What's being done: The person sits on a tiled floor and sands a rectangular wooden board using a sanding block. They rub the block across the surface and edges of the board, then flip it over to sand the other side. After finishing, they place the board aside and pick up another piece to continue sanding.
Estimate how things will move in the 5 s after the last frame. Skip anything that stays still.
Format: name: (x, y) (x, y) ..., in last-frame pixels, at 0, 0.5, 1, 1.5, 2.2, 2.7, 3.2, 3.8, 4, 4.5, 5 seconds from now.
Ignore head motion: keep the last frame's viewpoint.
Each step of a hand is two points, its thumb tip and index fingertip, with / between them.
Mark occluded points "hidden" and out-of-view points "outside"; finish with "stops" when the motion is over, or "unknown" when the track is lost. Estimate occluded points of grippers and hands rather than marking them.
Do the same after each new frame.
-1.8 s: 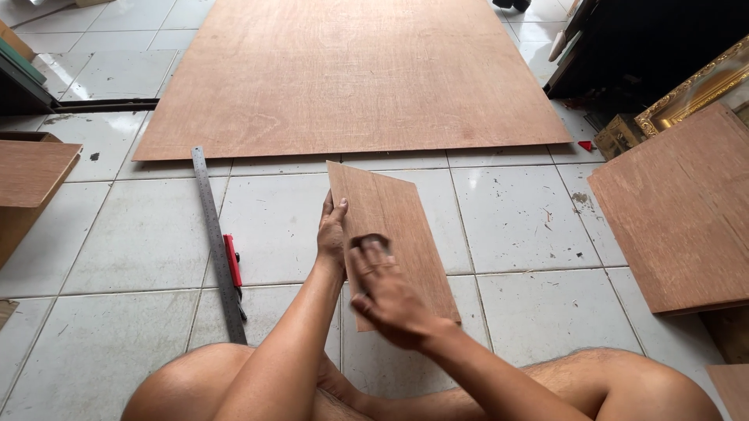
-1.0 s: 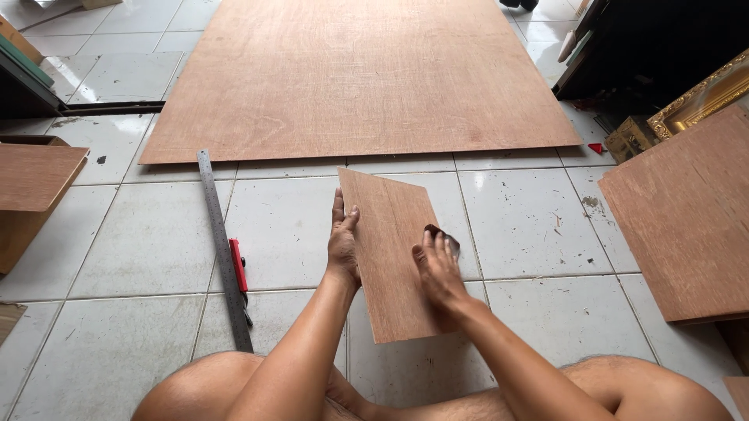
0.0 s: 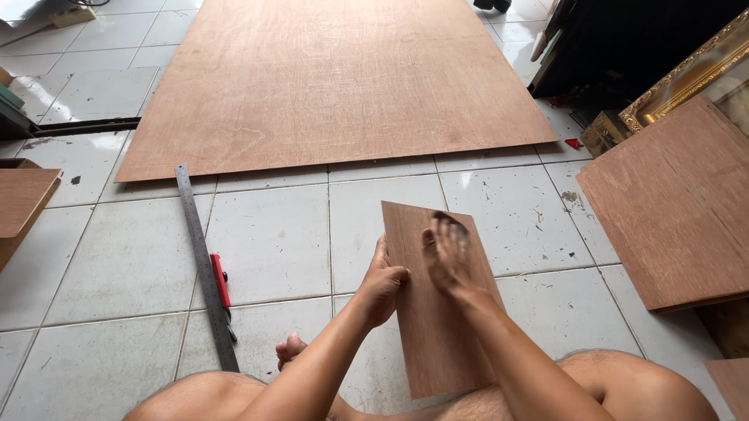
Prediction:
small rectangular plywood board: (442, 297) (432, 295) (418, 285) (416, 283) (417, 279) (411, 277) (399, 268) (386, 255) (381, 254) (376, 237) (361, 233)
folded piece of sandpaper: (451, 228) (434, 225) (399, 224) (389, 222) (442, 217) (377, 184) (394, 195) (382, 247) (410, 248) (373, 250) (415, 259)
left hand: (411, 276)/(395, 226) (408, 261)/(385, 226) (379, 229)/(374, 219) (374, 220)/(371, 214) (374, 218)/(368, 215) (372, 215)/(368, 213) (359, 209)/(357, 205) (336, 200)/(335, 191) (332, 201)/(328, 194) (338, 209)/(330, 197) (322, 210)/(308, 196)
right hand: (425, 227)/(434, 216) (405, 235)/(416, 216) (383, 252)/(384, 220) (371, 260)/(372, 223) (416, 222)/(429, 209) (363, 204)/(364, 180) (376, 201)/(384, 188) (368, 279)/(370, 247) (391, 267)/(400, 249) (361, 290)/(366, 251) (396, 276)/(406, 256)

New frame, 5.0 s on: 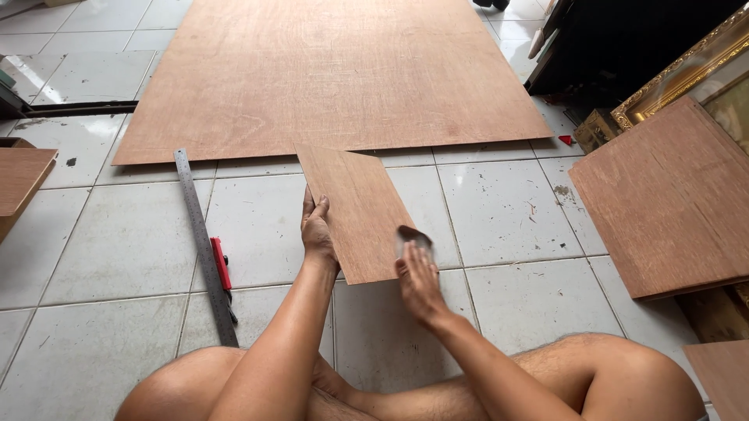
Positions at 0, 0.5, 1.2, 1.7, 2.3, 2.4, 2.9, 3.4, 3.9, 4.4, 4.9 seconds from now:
small rectangular plywood board: (362, 218) (357, 216) (374, 222) (376, 223) (381, 226) (381, 226) (397, 228) (398, 231) (395, 230) (400, 231) (404, 234)
folded piece of sandpaper: (414, 242) (423, 243) (404, 234) (434, 248) (405, 252) (439, 252) (427, 236) (403, 240) (431, 234) (438, 232) (417, 234)
left hand: (324, 194)/(310, 181) (322, 193)/(306, 179) (337, 199)/(323, 183) (340, 202)/(332, 184) (347, 200)/(332, 184) (348, 200)/(334, 184) (367, 201)/(355, 184) (363, 204)/(351, 187) (363, 206)/(351, 189) (368, 208)/(356, 190) (370, 212)/(362, 198)
right hand: (397, 257)/(405, 241) (401, 250)/(409, 241) (382, 254)/(391, 234) (406, 252)/(425, 242) (365, 270)/(392, 253) (405, 252)/(428, 249) (389, 244)/(412, 235) (359, 259)/(387, 241) (400, 238)/(421, 234) (404, 236)/(427, 229) (378, 254)/(392, 236)

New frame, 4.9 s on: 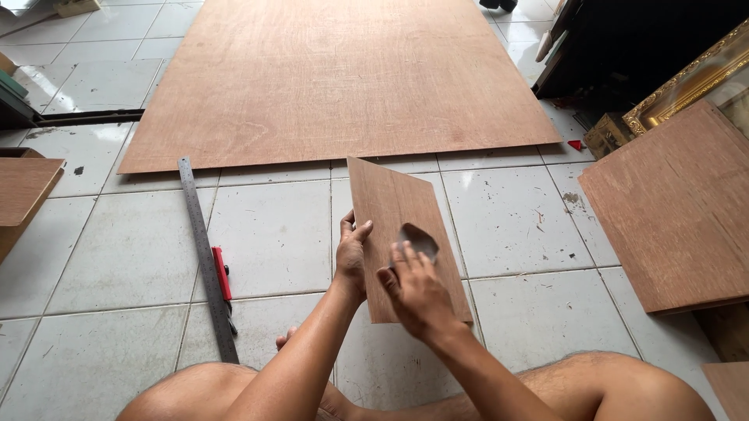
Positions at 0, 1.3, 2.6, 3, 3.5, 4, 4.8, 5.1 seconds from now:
small rectangular plywood board: (405, 244) (404, 261) (409, 258) (407, 259) (403, 252) (418, 224) (363, 213) (365, 210)
folded piece of sandpaper: (418, 244) (425, 231) (442, 205) (434, 191) (423, 205) (410, 224) (452, 214) (363, 246)
left hand: (370, 221)/(362, 207) (358, 215)/(353, 202) (367, 210)/(362, 199) (364, 214)/(358, 204) (361, 204)/(357, 191) (336, 182)/(385, 174) (339, 194)/(324, 190) (340, 191)/(322, 177)
right hand: (377, 266)/(393, 246) (396, 237)/(408, 221) (413, 195)/(426, 192) (408, 181)/(421, 180) (398, 229)/(406, 193) (397, 253)/(412, 205) (452, 220)/(448, 203) (344, 283)/(341, 242)

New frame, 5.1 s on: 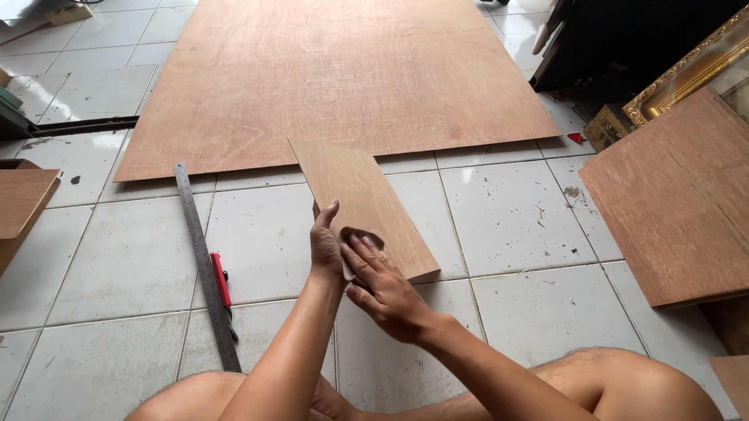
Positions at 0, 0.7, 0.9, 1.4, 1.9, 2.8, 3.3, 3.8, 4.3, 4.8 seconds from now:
small rectangular plywood board: (363, 210) (376, 222) (378, 217) (380, 219) (381, 223) (387, 224) (385, 224) (391, 225) (396, 228) (395, 238)
folded piece of sandpaper: (362, 248) (436, 243) (372, 244) (401, 248) (423, 251) (435, 248) (440, 243) (438, 242) (442, 242) (380, 240)
left hand: (337, 192)/(319, 179) (347, 202)/(335, 187) (345, 202)/(334, 189) (347, 201)/(331, 180) (343, 208)/(332, 188) (367, 216)/(348, 189) (361, 210)/(343, 191) (367, 213)/(349, 194) (368, 212)/(357, 207) (359, 207)/(348, 190)
right hand: (343, 286)/(339, 244) (409, 244)/(420, 232) (355, 276)/(356, 241) (373, 264)/(383, 239) (388, 267)/(403, 244) (409, 244)/(416, 233) (419, 234)/(424, 227) (409, 237)/(420, 230) (428, 229)/(427, 244) (363, 276)/(361, 229)

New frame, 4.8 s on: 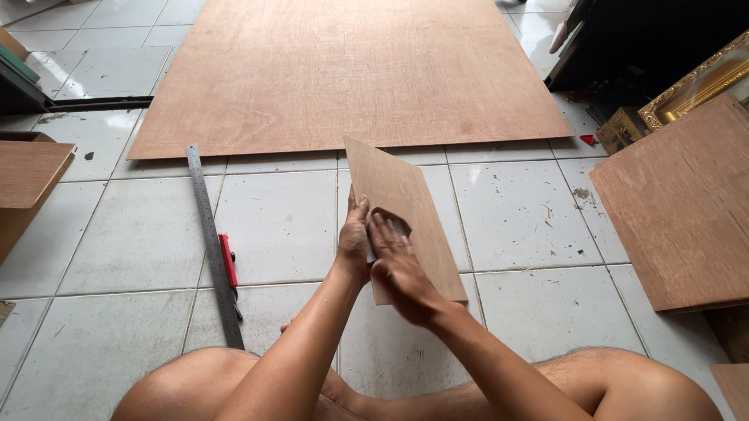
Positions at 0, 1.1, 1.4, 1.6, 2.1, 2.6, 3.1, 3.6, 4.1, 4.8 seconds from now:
small rectangular plywood board: (403, 228) (412, 249) (414, 257) (416, 260) (418, 260) (418, 255) (417, 253) (420, 253) (420, 252) (419, 259)
folded piece of sandpaper: (389, 228) (460, 233) (392, 223) (455, 229) (438, 226) (405, 199) (409, 182) (448, 184) (447, 188) (405, 163)
left hand: (369, 195)/(359, 179) (386, 197)/(370, 191) (360, 202)/(360, 201) (368, 195)/(369, 190) (373, 191)/(374, 179) (373, 188)/(377, 188) (368, 185)/(371, 182) (387, 208)/(374, 182) (389, 205)/(374, 181) (392, 211)/(378, 180)
right hand: (372, 261)/(370, 218) (435, 225)/(440, 220) (371, 254)/(374, 218) (428, 221)/(440, 213) (412, 226)/(421, 214) (385, 215)/(388, 191) (388, 185)/(394, 174) (418, 174)/(432, 172) (419, 186)/(432, 174) (384, 157)/(390, 153)

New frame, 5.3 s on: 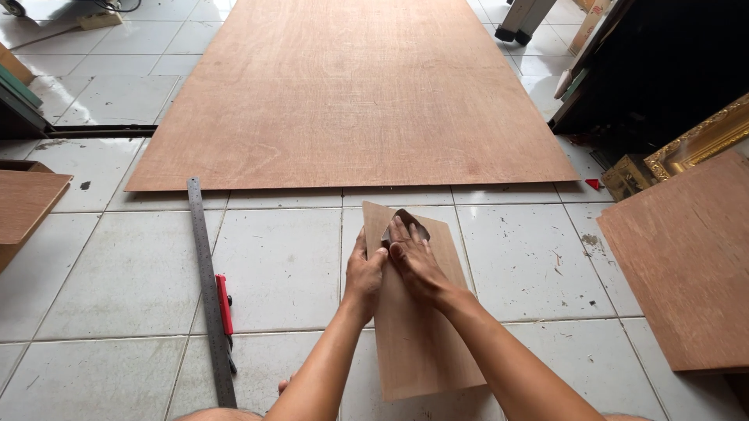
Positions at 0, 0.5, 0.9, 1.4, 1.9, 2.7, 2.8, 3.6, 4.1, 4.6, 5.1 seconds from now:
small rectangular plywood board: (423, 301) (412, 301) (396, 285) (402, 281) (457, 273) (486, 314) (484, 311) (457, 296) (459, 294) (446, 288) (437, 275)
folded piece of sandpaper: (405, 229) (440, 285) (456, 311) (454, 308) (479, 250) (449, 238) (424, 240) (467, 224) (395, 226) (527, 203) (471, 207)
left hand: (391, 247)/(375, 220) (380, 242)/(369, 215) (361, 240)/(343, 218) (385, 241)/(364, 220) (406, 284)/(420, 248) (413, 279)/(420, 263) (405, 285)/(416, 261) (398, 254)/(399, 250) (385, 257)/(388, 244) (393, 247)/(395, 241) (376, 241)/(378, 233)
right hand: (388, 240)/(391, 222) (423, 286)/(435, 270) (428, 310)/(440, 293) (424, 307)/(442, 291) (471, 278)/(469, 238) (422, 280)/(413, 246) (399, 287)/(388, 250) (445, 242)/(438, 218) (371, 258)/(362, 232) (497, 215)/(495, 202) (445, 228)/(437, 206)

